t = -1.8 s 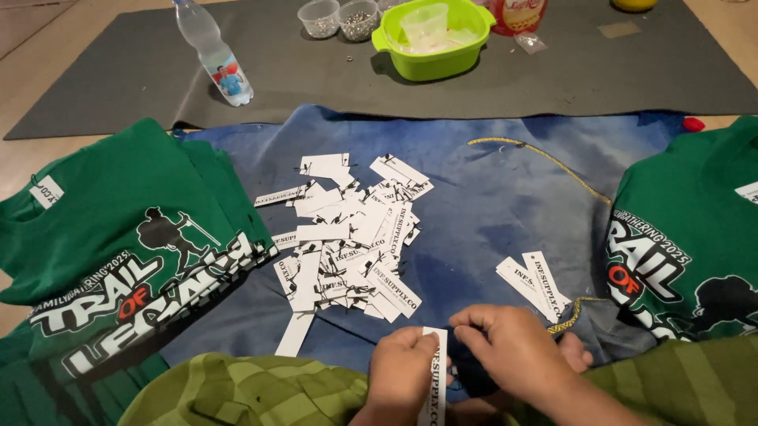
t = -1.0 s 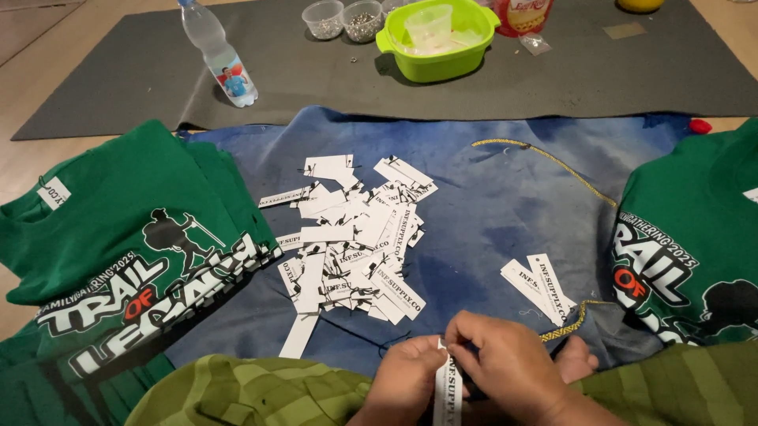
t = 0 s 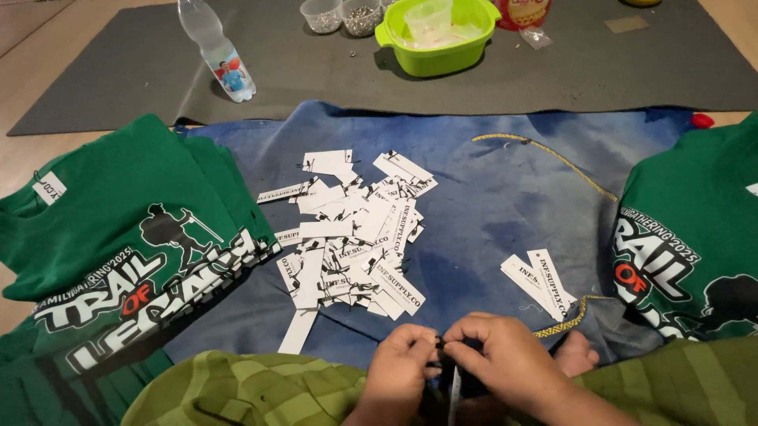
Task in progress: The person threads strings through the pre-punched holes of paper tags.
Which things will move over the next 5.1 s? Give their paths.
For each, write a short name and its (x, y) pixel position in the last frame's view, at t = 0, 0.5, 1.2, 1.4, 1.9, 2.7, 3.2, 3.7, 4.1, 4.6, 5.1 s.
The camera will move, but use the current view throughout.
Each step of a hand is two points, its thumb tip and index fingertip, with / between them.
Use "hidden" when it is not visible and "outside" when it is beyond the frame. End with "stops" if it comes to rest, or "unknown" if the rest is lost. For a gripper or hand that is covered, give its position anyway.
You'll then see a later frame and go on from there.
white printed paper tag: (454, 386) (441, 378) (430, 375) (429, 372) (430, 367) (438, 371) (432, 362) (424, 370) (426, 375) (428, 358) (427, 373)
short black string: (439, 343) (448, 330) (442, 336) (441, 331) hidden hidden (437, 333) stops
left hand: (428, 337)/(435, 339) (442, 355)/(452, 346) (427, 345)/(435, 330) (426, 340)/(436, 327) (432, 335)/(450, 346) (439, 337)/(457, 349) (428, 332)/(440, 337) (423, 326)/(443, 344) (426, 333)/(435, 335) (417, 321)/(442, 351) (420, 326)/(435, 332)
right hand: (456, 352)/(453, 352) (453, 332)/(449, 339) (459, 341)/(453, 350) (454, 338)/(454, 338) (443, 346)/(446, 363) (444, 342)/(448, 358) (448, 341)/(448, 353) (436, 340)/(438, 357) (444, 344)/(448, 360) (437, 337)/(439, 353) (449, 336)/(449, 350)

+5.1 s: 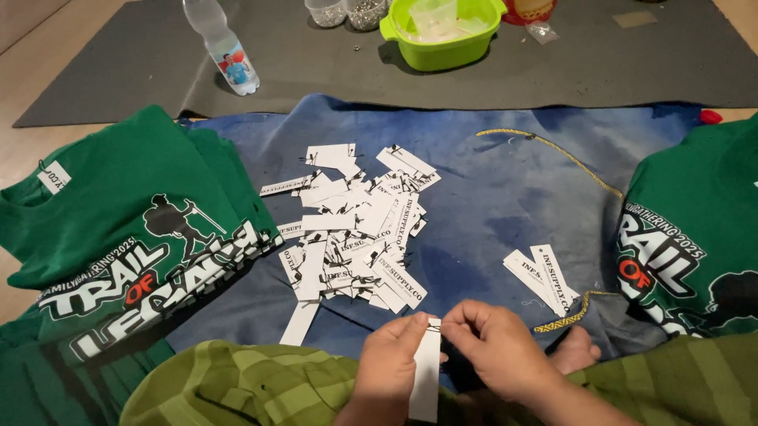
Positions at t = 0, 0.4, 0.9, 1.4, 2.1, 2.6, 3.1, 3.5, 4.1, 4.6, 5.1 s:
white printed paper tag: (426, 367) (425, 369) (426, 373) (437, 382) (433, 381) (436, 341) (395, 284) stops
white printed paper tag: (552, 276) (552, 276) (552, 276) (552, 276) (552, 276) (552, 276) (553, 272) (535, 273) (435, 331) stops
short black string: (435, 327) (429, 331) (437, 333) (442, 339) (429, 324) (418, 304) (365, 279) stops
left hand: (420, 320)/(435, 326) (419, 317)/(443, 333) (424, 315)/(436, 339) (448, 352)/(453, 345) (431, 330)/(440, 327) (431, 331)/(441, 322) (438, 343)/(424, 305) (441, 345)/(435, 320) (438, 331)/(450, 331) (454, 361)/(457, 334) (450, 349)/(455, 350)
right hand: (449, 330)/(449, 344) (441, 337)/(438, 346) (450, 345)/(452, 350) (461, 334)/(464, 338) (445, 340)/(451, 341) (479, 307)/(471, 299) (543, 311)/(542, 297) (549, 299)/(555, 292) (455, 342)/(462, 356) (464, 344)/(458, 346) (521, 281)/(516, 283)

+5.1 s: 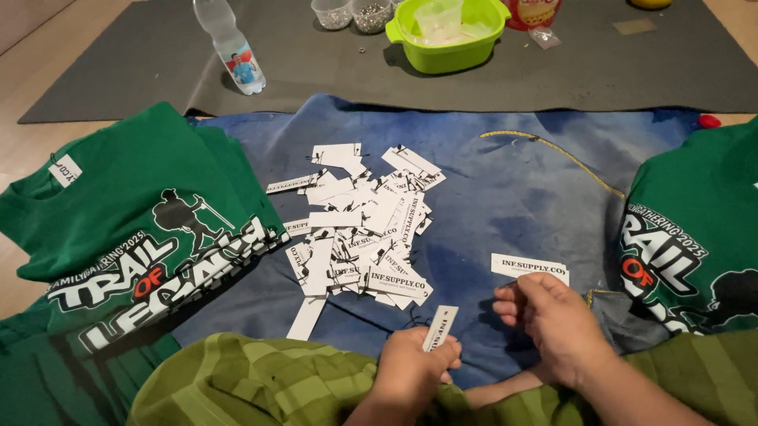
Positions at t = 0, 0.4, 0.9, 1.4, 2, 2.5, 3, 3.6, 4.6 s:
white printed paper tag: (438, 333) (436, 332) (442, 337) (450, 357) (447, 361) (446, 358) (447, 339) (442, 343) (437, 353)
short black string: (508, 285) (526, 278) (452, 321) (457, 318) hidden hidden hidden (442, 328) (443, 322)
left hand: (452, 348)/(456, 349) (441, 344)/(449, 354) (440, 334)/(455, 322) (452, 346)/(469, 321) (446, 345)/(469, 325) (447, 329)/(468, 328) (436, 340)/(444, 342) (453, 368)/(465, 352) (426, 340)/(431, 307)
right hand: (522, 281)/(516, 283) (541, 272)/(537, 274) (463, 332)/(461, 341) (465, 327)/(471, 329) (468, 323)/(471, 323) (466, 325)/(470, 327) (455, 339)/(453, 313) (452, 337)/(452, 350) (464, 333)/(456, 336)

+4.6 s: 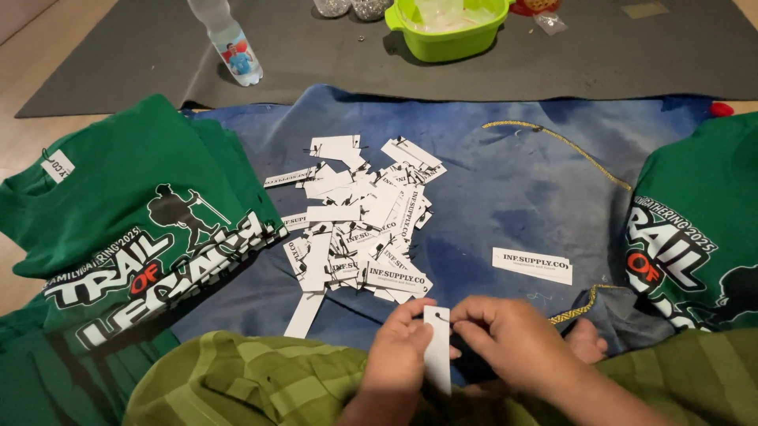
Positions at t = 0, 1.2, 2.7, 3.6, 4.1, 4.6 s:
white printed paper tag: (437, 349) (435, 361) (432, 362) (427, 358) (426, 361) (449, 380)
short black string: (443, 317) (438, 318) (438, 322) (432, 317) (434, 321) (435, 333)
left hand: (426, 336)/(432, 302) (427, 320)/(443, 317) (428, 318)/(436, 315) (418, 313)/(435, 311) (419, 311)/(436, 324) (444, 346)/(455, 344)
right hand: (464, 329)/(457, 332) (455, 321)/(450, 330) (447, 325)/(450, 337) (446, 322)/(447, 336) (452, 329)/(452, 337) (447, 329)/(445, 338)

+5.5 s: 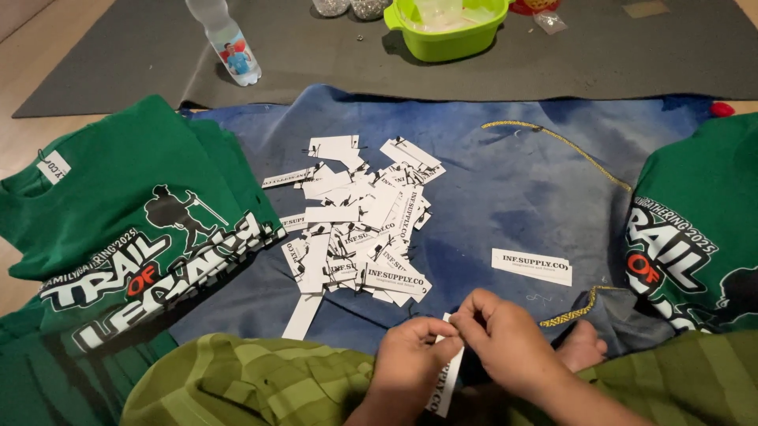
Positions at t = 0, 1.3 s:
white printed paper tag: (445, 368) (398, 279)
white printed paper tag: (532, 266) (515, 280)
short black string: (449, 325) (370, 275)
left hand: (453, 344)/(457, 340) (450, 343)/(435, 313)
right hand: (460, 322)/(467, 334) (546, 292)/(543, 290)

